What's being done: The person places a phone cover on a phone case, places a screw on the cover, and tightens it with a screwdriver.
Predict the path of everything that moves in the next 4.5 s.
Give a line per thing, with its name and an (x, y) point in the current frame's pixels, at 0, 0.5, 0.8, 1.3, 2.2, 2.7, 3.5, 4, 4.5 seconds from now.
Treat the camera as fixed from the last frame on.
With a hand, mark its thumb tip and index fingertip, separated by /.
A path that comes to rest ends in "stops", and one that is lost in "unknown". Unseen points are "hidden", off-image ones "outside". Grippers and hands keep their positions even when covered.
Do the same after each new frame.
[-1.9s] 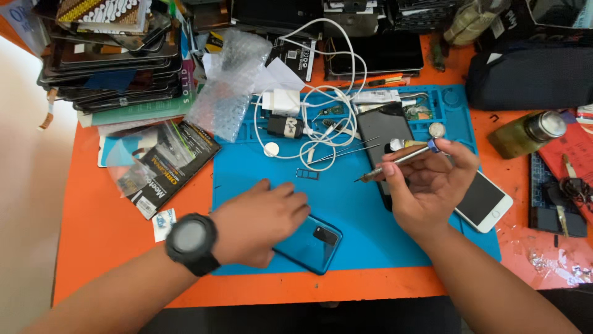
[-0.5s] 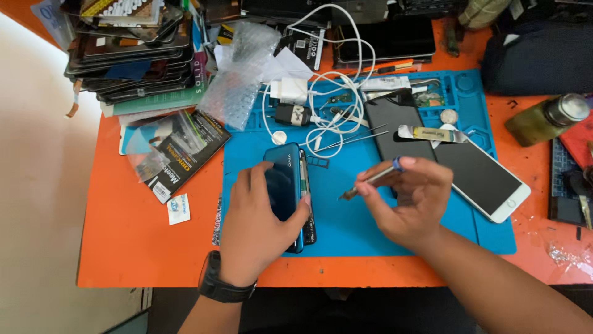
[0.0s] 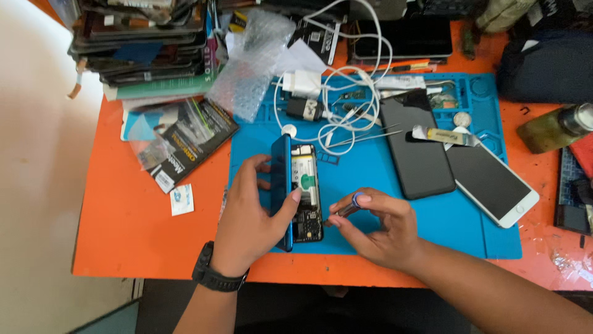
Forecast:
blue smartphone with back cover: (296, 193) (294, 192) (293, 192) (292, 192) (292, 192) (293, 192) (296, 193) (308, 185) (328, 166)
precision screwdriver with blue cap: (345, 210) (333, 209) (323, 211) (320, 220) (318, 218) (321, 216) (363, 182) (370, 186) (370, 186)
left hand: (297, 192)/(268, 156) (299, 193)/(269, 156) (300, 193)/(270, 156) (297, 193)/(269, 157) (300, 193)/(272, 158) (301, 192)/(273, 158) (321, 201)/(277, 150) (312, 215)/(303, 155) (317, 157)/(295, 88)
right hand: (335, 225)/(359, 200) (330, 225)/(347, 202) (325, 227)/(336, 203) (335, 232)/(337, 222) (326, 233)/(330, 212) (322, 232)/(326, 208) (362, 187)/(353, 170) (343, 188)/(345, 150) (367, 161)/(356, 167)

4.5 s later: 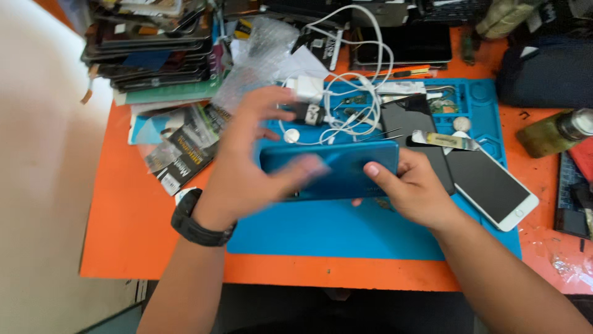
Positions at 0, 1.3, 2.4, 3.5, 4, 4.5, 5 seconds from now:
blue smartphone with back cover: (329, 171) (338, 168) (330, 158) (332, 155) (333, 151) (337, 151) (342, 158)
left hand: (318, 163)/(297, 98) (292, 164)/(311, 144) (271, 120)/(302, 115) (274, 121)/(303, 115) (275, 126)/(296, 114) (278, 127)/(301, 115) (287, 138)/(311, 125)
right hand: (367, 167)/(356, 173) (370, 178)/(363, 162) (350, 199)/(365, 131) (353, 192)/(371, 127) (394, 143)/(379, 132) (407, 142)/(390, 136) (408, 144)/(383, 140)

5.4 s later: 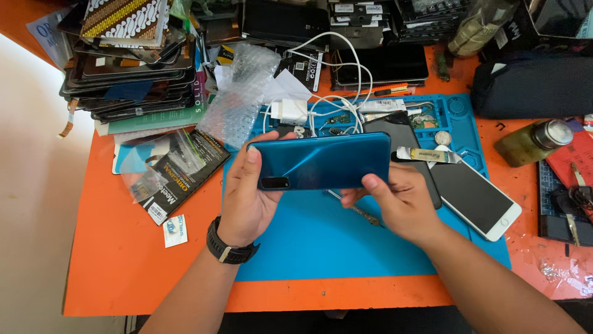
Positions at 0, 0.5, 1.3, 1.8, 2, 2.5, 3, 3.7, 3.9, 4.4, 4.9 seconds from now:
blue smartphone with back cover: (321, 162) (329, 168) (337, 151) (339, 159) (339, 166) (338, 197) (335, 204) (329, 194) (335, 195) (331, 196) (320, 182)
left hand: (251, 150)/(274, 133) (262, 153)/(285, 137) (330, 188)/(331, 178) (322, 180)/(331, 177) (297, 169)/(313, 173) (326, 201)/(331, 193) (326, 207)/(331, 195) (308, 195)/(311, 191) (312, 193)/(315, 191) (301, 181)/(309, 186) (278, 163)/(288, 173)
right hand: (364, 175)/(346, 189) (351, 189)/(337, 194) (363, 177)/(349, 189) (327, 210)/(341, 174) (355, 203)/(365, 143) (341, 210)/(335, 183) (350, 204)/(348, 195) (367, 190)/(357, 182) (376, 186)/(363, 183) (405, 183)/(357, 172) (381, 175)/(353, 164)

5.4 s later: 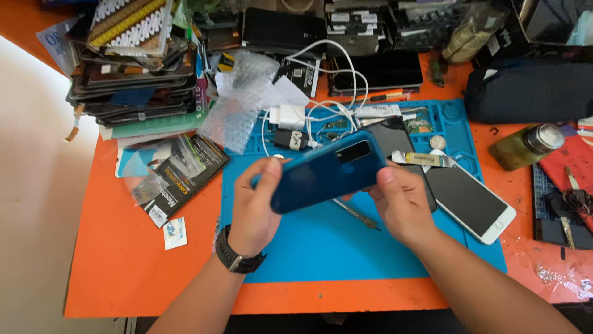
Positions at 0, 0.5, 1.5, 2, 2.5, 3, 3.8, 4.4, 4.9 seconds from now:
blue smartphone with back cover: (328, 172) (338, 145) (368, 149) (322, 177) (300, 186) (302, 188) (310, 188) (312, 193) (314, 188)
left hand: (280, 161)/(297, 166) (293, 183)/(303, 164) (347, 209)/(350, 187) (343, 213)/(308, 145) (312, 196)/(293, 146) (310, 193)/(290, 151) (336, 209)/(297, 148) (337, 214)/(299, 148) (340, 206)/(294, 156)
right hand: (378, 171)/(351, 175) (387, 171)/(390, 127) (362, 184)/(344, 163) (319, 219)/(309, 183) (314, 241)/(309, 186) (314, 245)/(311, 192) (338, 201)/(334, 201) (337, 202)/(332, 202) (336, 203)/(341, 178)

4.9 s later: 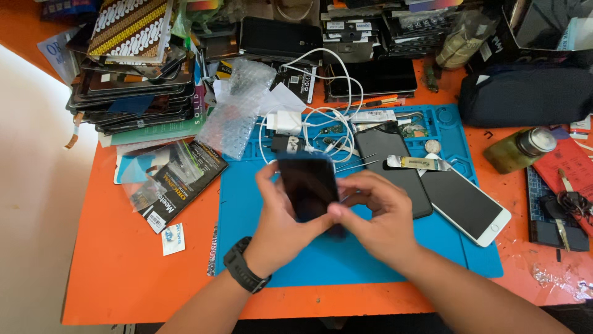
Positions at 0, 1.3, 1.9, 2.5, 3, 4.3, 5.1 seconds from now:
blue smartphone with back cover: (310, 193) (318, 204) (318, 206) (312, 208) (312, 209) (252, 186) (255, 194)
left hand: (336, 211)/(290, 162) (344, 218)/(316, 183) (337, 219)/(305, 183) (344, 228)/(301, 180) (343, 229)/(300, 180) (255, 177)/(252, 164) (258, 185)/(254, 166)
right hand: (332, 207)/(337, 182) (339, 206)/(346, 186) (351, 193)/(350, 195) (344, 201)/(343, 201) (347, 200)/(344, 209) (317, 241)/(315, 243) (305, 238)/(304, 219)

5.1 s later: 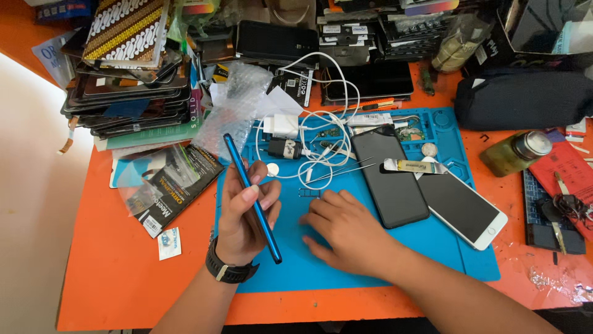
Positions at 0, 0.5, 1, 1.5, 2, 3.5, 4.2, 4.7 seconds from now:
blue smartphone with back cover: (252, 199) (257, 200) (262, 200) (261, 196) (276, 198) (282, 190) (301, 184) (298, 188)
left hand: (255, 189)/(252, 170) (261, 190)/(250, 174) (270, 192)/(255, 176) (266, 189)/(255, 171) (304, 201)/(266, 169) (294, 186)/(265, 161) (298, 182)/(282, 162) (296, 182)/(277, 161)
right hand: (303, 242)/(302, 223) (309, 237)/(313, 214) (305, 239)/(310, 227) (304, 240)/(312, 234) (339, 210)/(324, 220) (297, 257)/(311, 180) (342, 196)/(348, 149) (338, 184)/(344, 176)

